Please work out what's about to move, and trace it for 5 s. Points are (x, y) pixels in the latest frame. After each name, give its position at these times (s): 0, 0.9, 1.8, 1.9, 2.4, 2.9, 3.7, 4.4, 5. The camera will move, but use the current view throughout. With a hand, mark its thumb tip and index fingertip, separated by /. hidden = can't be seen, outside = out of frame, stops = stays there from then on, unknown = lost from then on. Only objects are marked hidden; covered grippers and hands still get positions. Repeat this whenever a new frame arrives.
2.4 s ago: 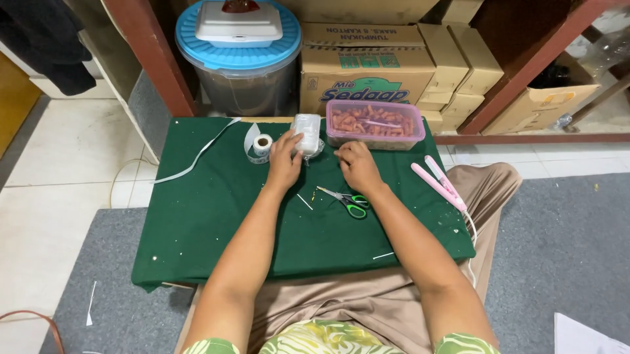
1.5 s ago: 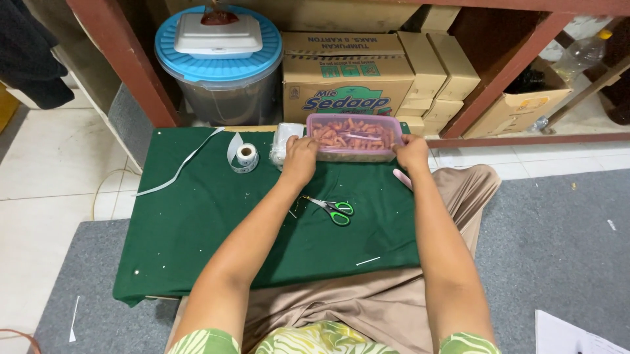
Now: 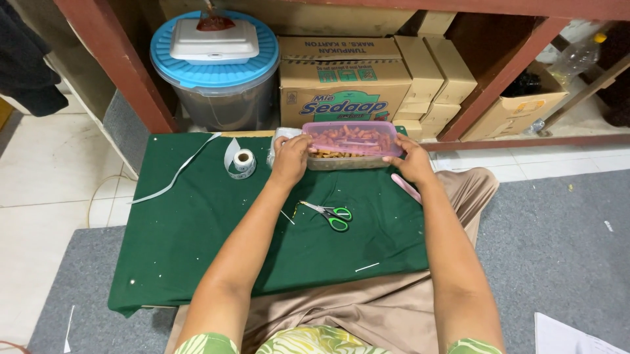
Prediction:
pink translucent container lid: (351, 139) (348, 136) (350, 108) (357, 98) (350, 120) (334, 118) (329, 114) (310, 118) (310, 118)
left hand: (309, 147)/(314, 142) (336, 173)/(341, 159) (334, 171)/(335, 166) (338, 176)/(336, 167) (289, 120)/(289, 107) (290, 123)/(288, 115) (288, 125)/(280, 111) (281, 170)/(269, 151) (276, 165)/(275, 160)
right hand: (385, 159)/(394, 141) (377, 159)/(388, 145) (391, 114)/(397, 120) (400, 109)/(404, 116) (391, 116)/(390, 111) (381, 120)/(383, 112) (377, 124)/(387, 108) (347, 167)/(344, 158) (287, 182)/(285, 175)

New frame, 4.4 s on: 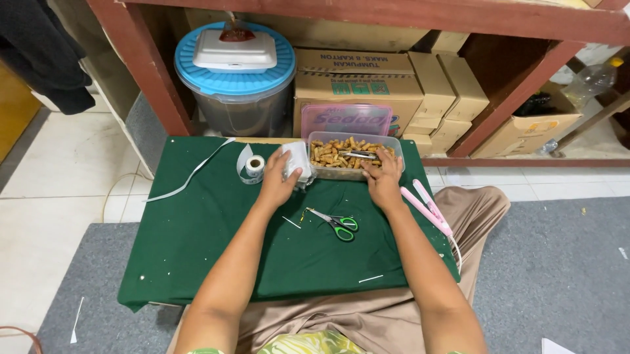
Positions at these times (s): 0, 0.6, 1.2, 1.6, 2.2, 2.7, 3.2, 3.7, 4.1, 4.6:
small clear plastic bag: hidden hidden hidden (302, 164) (332, 183) (332, 176) (331, 181) (330, 179) stops
left hand: (300, 170)/(289, 152) (295, 166)/(294, 160) (293, 168)/(294, 158) (293, 168)/(295, 158) (287, 161)/(289, 152) (325, 177)/(313, 158) (326, 180)/(327, 179) (324, 174)/(324, 176) (333, 175)/(331, 169) (327, 171)/(322, 175)
right hand: (363, 172)/(361, 163) (305, 183)/(304, 176) (303, 177)/(302, 177) (304, 181)/(307, 180) (350, 178)/(345, 179) (352, 173)/(351, 168) (341, 178)/(343, 177) (337, 182)/(338, 182) (336, 181)/(339, 184) (331, 183)/(333, 180)

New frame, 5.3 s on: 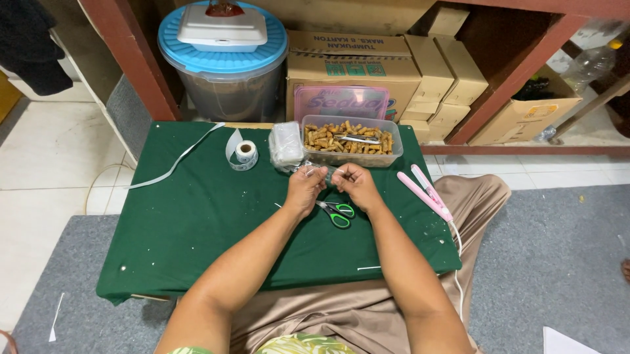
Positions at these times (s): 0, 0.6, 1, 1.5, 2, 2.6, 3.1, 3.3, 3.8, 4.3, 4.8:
small metal tongs: (357, 139) (357, 139) (357, 139) (357, 139) (350, 143) (353, 140) (366, 124) (374, 128) (401, 117) (376, 135) (378, 146)
left hand: (326, 167)/(321, 170) (328, 164)/(327, 158) (322, 162)/(323, 158) (322, 162)/(322, 157) (318, 164)/(319, 163) stops
right hand: (331, 176)/(333, 174) (337, 167)/(339, 167) (332, 174)/(336, 173) (332, 173)/(336, 171) (362, 150)/(363, 146) (364, 148)/(364, 139) (372, 137)/(380, 132) (376, 141)/(383, 132) (396, 135)/(422, 121) (366, 145)/(383, 132) (374, 158)/(376, 144)

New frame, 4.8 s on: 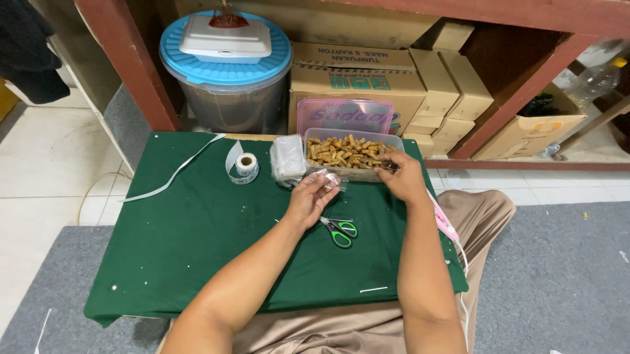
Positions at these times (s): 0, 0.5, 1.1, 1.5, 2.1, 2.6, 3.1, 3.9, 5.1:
small clear plastic bag: (327, 181) (323, 179) (321, 178) (298, 162) (295, 159) (302, 164) (303, 164) (307, 169) (326, 182)
small metal tongs: (384, 164) (359, 164) (356, 163) (370, 157) (359, 163) (343, 168) (338, 168) (339, 170) (375, 150)
small golden fried snack roll: hidden hidden hidden hidden (337, 159) (313, 162) (304, 164) (306, 168) hidden
left hand: (324, 176)/(323, 176) (321, 176)/(320, 176) (319, 172)/(316, 175) (293, 160)/(289, 163) (290, 158)/(287, 160) (295, 160)/(290, 158) (297, 161)/(294, 156) (303, 163)/(303, 159) (319, 173)/(321, 171)
right hand: (376, 171)/(379, 157) (355, 170)/(355, 157) (352, 168)/(355, 158) (369, 162)/(374, 152) (354, 166)/(357, 154) (346, 172)/(348, 161) (344, 173)/(346, 160) (341, 176)/(343, 162) (376, 156)/(383, 149)

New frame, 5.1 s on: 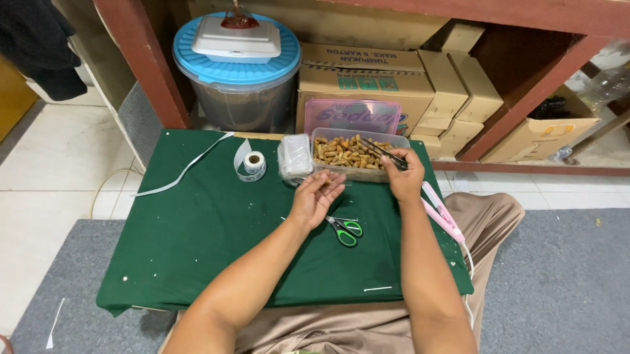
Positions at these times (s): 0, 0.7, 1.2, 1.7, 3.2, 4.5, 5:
small clear plastic bag: (332, 182) (334, 181) (328, 175) (333, 183) (329, 187) (317, 174) (320, 175)
small metal tongs: (382, 151) (369, 158) (366, 157) (370, 155) (358, 159) (381, 156) (373, 163)
small golden fried snack roll: hidden hidden hidden hidden hidden (353, 153) (341, 163)
left hand: (326, 173)/(327, 171) (330, 174)/(331, 172) (326, 167)/(325, 168) (331, 174)/(329, 175) (326, 177)/(325, 175) (313, 166)/(313, 169) (315, 167)/(313, 170)
right hand: (383, 157)/(390, 150) (363, 161)/(368, 153) (363, 161)/(367, 151) (369, 159)/(372, 153) (363, 163)/(366, 157) (386, 158)/(390, 151) (377, 165)/(381, 158)

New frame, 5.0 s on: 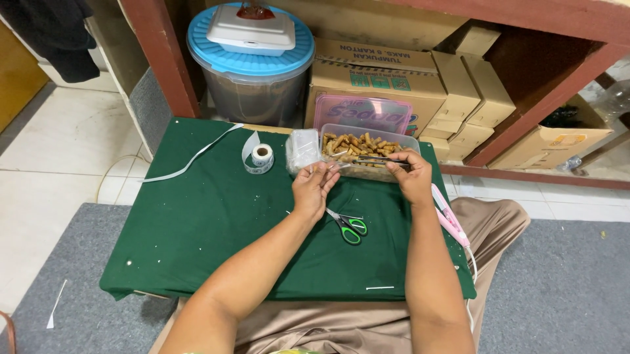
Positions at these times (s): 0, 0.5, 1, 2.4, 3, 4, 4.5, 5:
small clear plastic bag: (327, 170) (331, 174) (330, 173) (335, 177) (336, 179) stops
small metal tongs: (380, 160) (370, 163) (370, 164) (371, 168) (383, 160) (366, 155) (375, 159) (389, 156)
small golden fried snack roll: (348, 159) (335, 164) (330, 169) (336, 177) stops
left hand: (323, 162)/(320, 165) (332, 167)/(329, 167) (332, 168)/(328, 168) (332, 169)/(331, 169) (331, 170)/(331, 169) (335, 179)/(335, 169) stops
right hand: (384, 163)/(389, 156) (375, 166)/(378, 159) (375, 166)/(378, 158) (372, 170)/(374, 163) (388, 162)/(393, 155) (370, 161)/(372, 156) (373, 162)/(376, 155) (391, 158)/(394, 152)

